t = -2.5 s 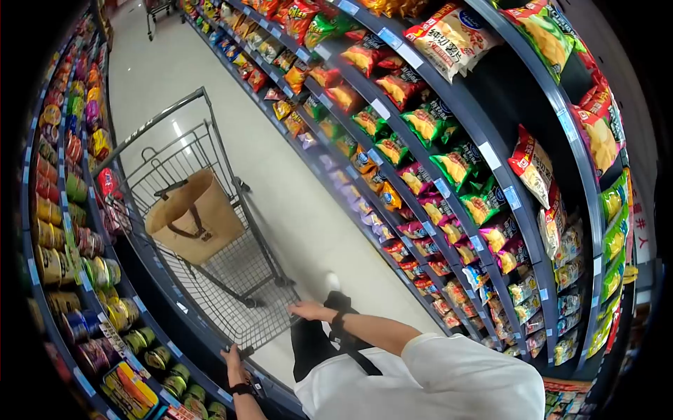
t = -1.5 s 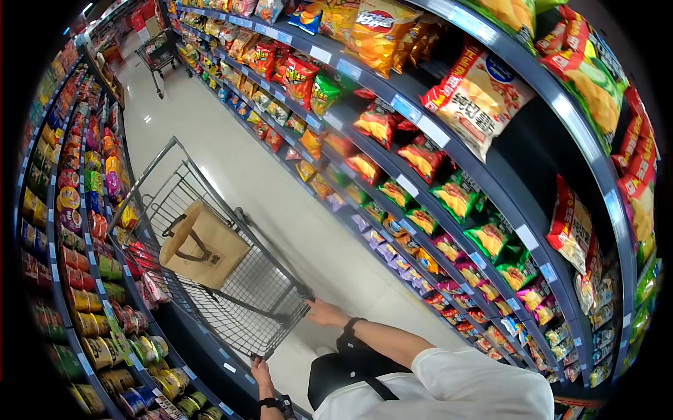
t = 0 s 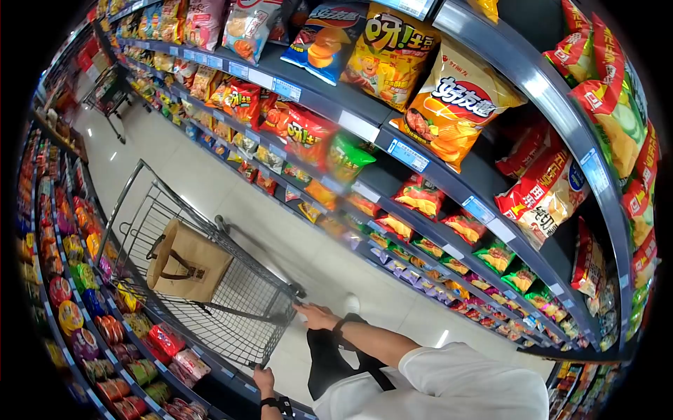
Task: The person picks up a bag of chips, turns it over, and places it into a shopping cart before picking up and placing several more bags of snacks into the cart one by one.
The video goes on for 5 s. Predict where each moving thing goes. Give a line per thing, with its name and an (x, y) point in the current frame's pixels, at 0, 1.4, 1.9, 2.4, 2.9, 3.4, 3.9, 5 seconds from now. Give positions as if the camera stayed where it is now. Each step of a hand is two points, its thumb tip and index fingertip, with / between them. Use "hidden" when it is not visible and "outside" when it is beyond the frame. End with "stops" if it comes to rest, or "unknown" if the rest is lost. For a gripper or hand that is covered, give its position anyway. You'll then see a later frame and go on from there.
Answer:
metal wire shopping cart: (200, 271) (184, 260) stops
white and red Copico chip bag: (547, 194) (547, 194) (547, 194) (541, 204) (540, 205) (550, 216) (504, 235) (220, 314)
left hand: (268, 368)/(260, 364) (472, 359)/(477, 346) (530, 231)/(530, 206) (533, 203)/(521, 164) (534, 208)/(525, 172) (545, 225)/(541, 184) (494, 275)/(482, 242) (219, 338)/(214, 333)
right hand: (302, 324)/(293, 303) (582, 376)/(585, 356) (583, 262)/(577, 249) (561, 221)/(571, 217) (555, 225)/(562, 215) (563, 241)/(572, 228) (528, 276)/(522, 251) (220, 318)/(225, 303)

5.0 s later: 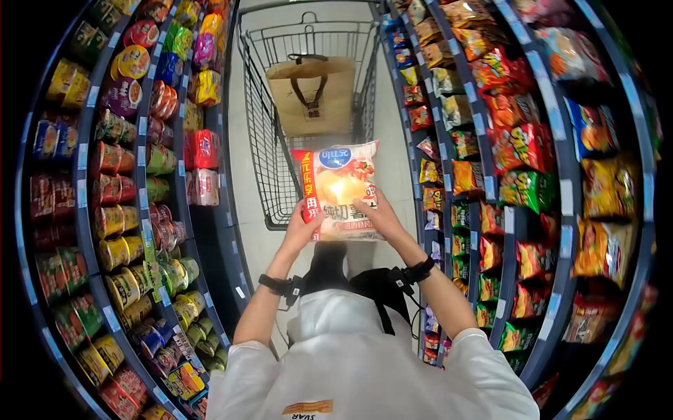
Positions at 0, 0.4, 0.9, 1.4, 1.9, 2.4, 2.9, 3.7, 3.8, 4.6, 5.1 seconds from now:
white and red Copico chip bag: (338, 191) (321, 176) (329, 155) stops
white and red Copico chip bag: (579, 321) (579, 321) (579, 321) (579, 321) (579, 321) (579, 321) (578, 333) (576, 357) (573, 362) (552, 340) (435, 188)
left hand: (324, 213)/(313, 200) (313, 186)/(303, 182) (321, 168)/(313, 160) (358, 166)/(361, 162) (504, 311)/(508, 310) (535, 351)/(537, 351) (580, 326)/(589, 315) (570, 351)/(574, 340) (561, 354)/(566, 342) (486, 360)/(504, 345) (369, 213)/(359, 158)
right hand: (356, 201)/(363, 191) (330, 174)/(339, 170) (336, 162)/(345, 154) (362, 161)/(359, 156) (512, 318)/(516, 305) (533, 366)/(538, 358) (572, 347)/(575, 346) (560, 372)/(565, 368) (553, 379)/(559, 373) (533, 338)/(540, 298) (443, 224)/(459, 183)

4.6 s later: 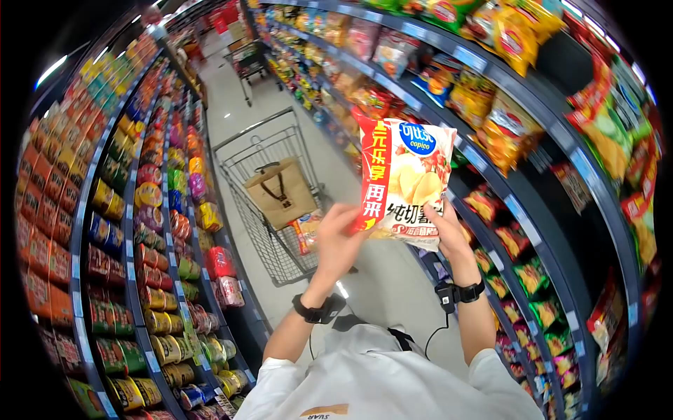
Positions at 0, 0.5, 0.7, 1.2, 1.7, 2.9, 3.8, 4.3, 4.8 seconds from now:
white and red Copico chip bag: (405, 181) (305, 172) (296, 174) (293, 211) (306, 232) (313, 233) stops
left hand: (373, 228)/(366, 205) (286, 200)/(280, 186) (284, 196)/(280, 190) (286, 223)/(284, 226) (299, 242)/(298, 245) (335, 214)/(338, 210) (523, 283)/(531, 275) (558, 212)/(560, 207) (560, 190)/(562, 183)
right hand: (426, 205)/(426, 187) (315, 184)/(325, 169) (310, 181)/(316, 172) (306, 214)/(309, 210) (317, 241)/(318, 233) (353, 210)/(356, 204) (555, 308)/(555, 296) (576, 229)/(577, 222) unknown

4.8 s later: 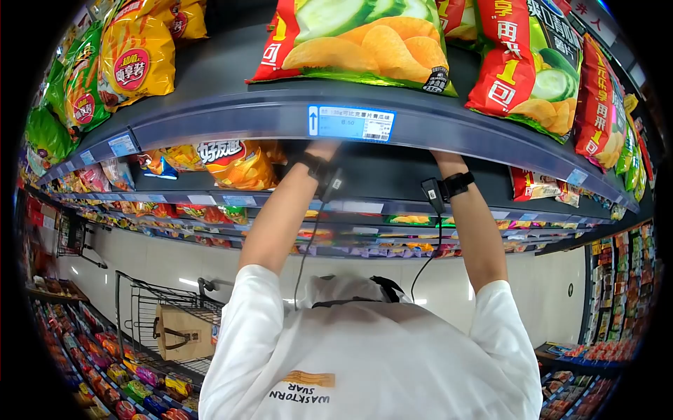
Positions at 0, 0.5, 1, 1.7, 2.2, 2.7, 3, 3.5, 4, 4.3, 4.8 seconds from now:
yellow-orange Orion chip bag: (236, 163) (236, 163) (236, 163) (236, 163) (236, 153) (282, 169) (297, 234) (237, 344) (209, 367) (223, 373) (230, 374)
left hand: (361, 124)/(358, 111) (357, 121)/(352, 107) (366, 125)/(359, 106) (229, 200)/(214, 191) (231, 188)/(209, 174) (269, 218)/(242, 199) (302, 280)/(279, 257) (237, 371)/(242, 357) (215, 384)/(216, 380) (224, 384)/(226, 382) (232, 380)/(234, 382)

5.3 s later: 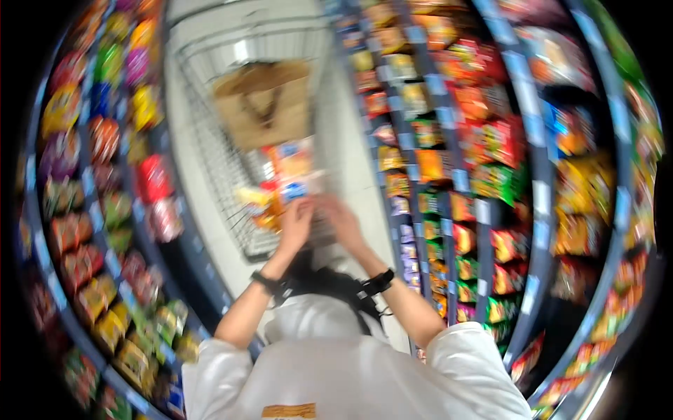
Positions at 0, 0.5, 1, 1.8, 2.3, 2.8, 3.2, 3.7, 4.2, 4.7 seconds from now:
yellow-orange Orion chip bag: (578, 234) (578, 234) (578, 234) (571, 253) (569, 288) (542, 302) (460, 255) (284, 135) (259, 161) (237, 160)
left hand: (310, 207)/(311, 201) (490, 289)/(495, 280) (551, 284)/(556, 274) (574, 246)/(577, 235) (563, 294)/(564, 280) (532, 324)/(539, 301) (443, 302)/(437, 256) (285, 165)/(270, 140) (247, 168)/(240, 162) (256, 168)/(259, 164)
right hand: (329, 211)/(326, 198) (506, 306)/(512, 296) (542, 312)/(551, 304) (571, 259)/(574, 256) (558, 303)/(561, 296) (534, 322)/(539, 303) (485, 292)/(492, 245) (307, 149)/(315, 139) (263, 164)/(261, 159) (280, 169)/(276, 162)

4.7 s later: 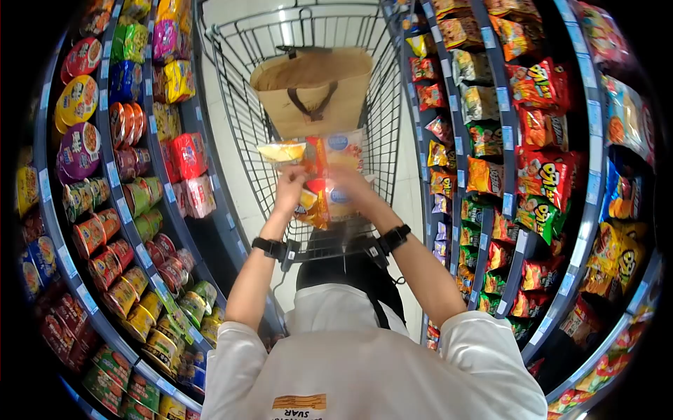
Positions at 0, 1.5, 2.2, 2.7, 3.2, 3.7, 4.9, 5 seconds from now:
yellow-orange Orion chip bag: (597, 283) (597, 283) (582, 315) (568, 338) (544, 340) (336, 221) (348, 122) (348, 122)
left hand: (303, 174)/(307, 169) (577, 318)/(584, 308) (595, 292)/(597, 285) (559, 351)/(568, 337) (513, 386)/(533, 361) (329, 288)/(311, 248) (348, 173)/(346, 166) (359, 187)/(363, 181)
right hand: (330, 180)/(326, 168) (567, 333)/(571, 327) (587, 305)/(587, 300) (556, 358)/(562, 349) (528, 377)/(544, 354) (357, 285)/(362, 240) (382, 178)/(380, 164) (406, 194)/(404, 178)

